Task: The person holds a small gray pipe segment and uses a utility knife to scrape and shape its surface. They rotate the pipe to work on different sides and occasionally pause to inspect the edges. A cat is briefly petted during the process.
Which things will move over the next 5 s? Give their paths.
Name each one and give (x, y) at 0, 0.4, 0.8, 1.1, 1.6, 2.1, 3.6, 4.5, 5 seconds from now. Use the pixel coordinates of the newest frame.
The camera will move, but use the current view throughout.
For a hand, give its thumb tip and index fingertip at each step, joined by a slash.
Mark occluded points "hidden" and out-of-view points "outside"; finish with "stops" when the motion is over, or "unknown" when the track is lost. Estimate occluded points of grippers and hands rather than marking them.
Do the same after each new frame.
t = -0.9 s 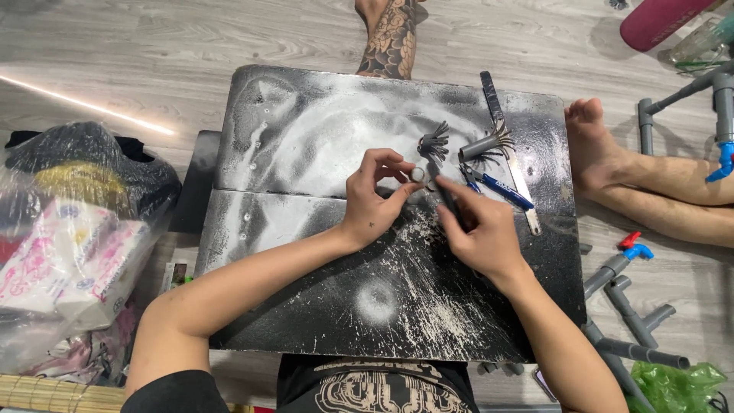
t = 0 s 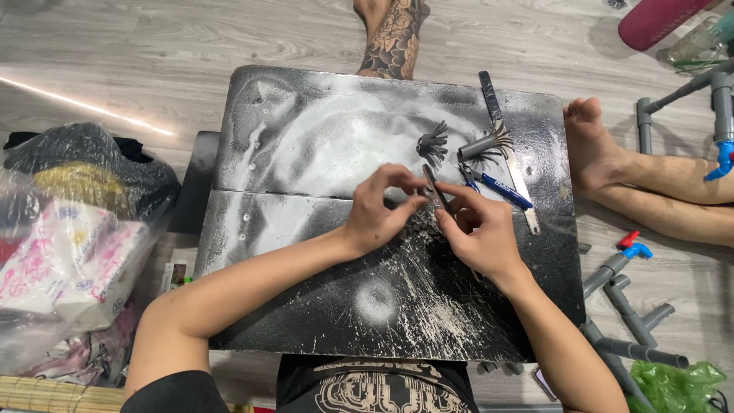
small gray pipe ring: (421, 189) (423, 181) (431, 196) (427, 188) (429, 193) (431, 196) (427, 172) stops
left hand: (426, 196)/(415, 177) (425, 187)/(404, 162) (431, 203)/(418, 179) (427, 193)/(411, 171) (428, 198)/(413, 179) (429, 199)/(417, 186) (418, 176)/(412, 153) stops
right hand: (442, 210)/(438, 186) (442, 213)/(439, 187) (443, 217)/(437, 182) (446, 221)/(437, 181) (446, 221)/(436, 180) (447, 220)/(438, 180) (453, 214)/(446, 171) stops

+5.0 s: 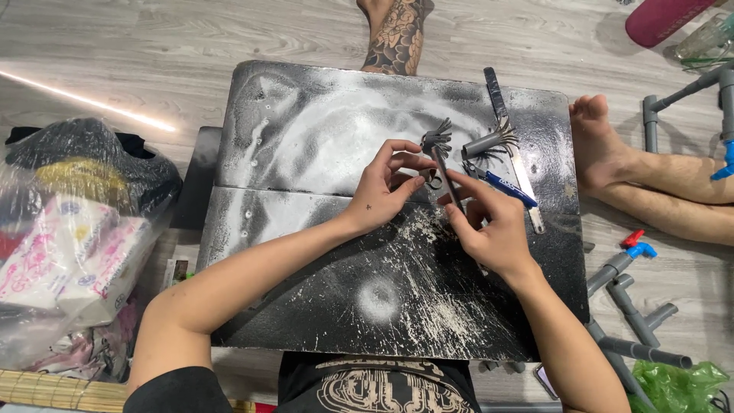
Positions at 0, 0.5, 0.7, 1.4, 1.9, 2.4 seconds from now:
small gray pipe ring: (427, 174) (433, 185) (437, 191) (434, 189) (426, 179) (413, 183)
left hand: (422, 177)/(419, 151) (431, 191)/(422, 155) (434, 197)/(429, 163) (433, 193)/(428, 161) (428, 186)/(422, 156) (427, 187)/(418, 167)
right hand: (450, 207)/(448, 169) (458, 191)/(458, 187) (450, 203)/(449, 198) (479, 184)/(478, 187) (452, 205)/(461, 196) (466, 196)/(458, 175)

